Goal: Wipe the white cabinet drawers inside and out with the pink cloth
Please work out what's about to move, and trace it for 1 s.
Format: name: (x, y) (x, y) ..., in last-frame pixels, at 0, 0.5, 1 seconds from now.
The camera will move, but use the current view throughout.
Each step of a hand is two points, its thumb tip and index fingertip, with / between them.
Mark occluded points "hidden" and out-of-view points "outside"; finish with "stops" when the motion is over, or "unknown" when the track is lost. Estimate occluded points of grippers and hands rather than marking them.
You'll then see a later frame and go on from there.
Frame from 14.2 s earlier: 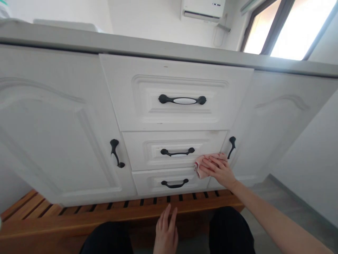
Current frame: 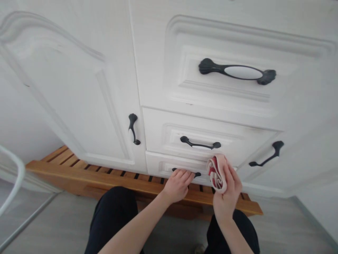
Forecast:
pink cloth: (217, 174) (149, 166) (193, 173)
white drawer with black handle: (185, 168) (193, 171) (193, 171)
left hand: (188, 186)/(194, 174) (187, 176)/(191, 171) (189, 182)/(192, 172)
right hand: (219, 178)/(225, 164) (151, 169)/(142, 160) (197, 175)/(187, 167)

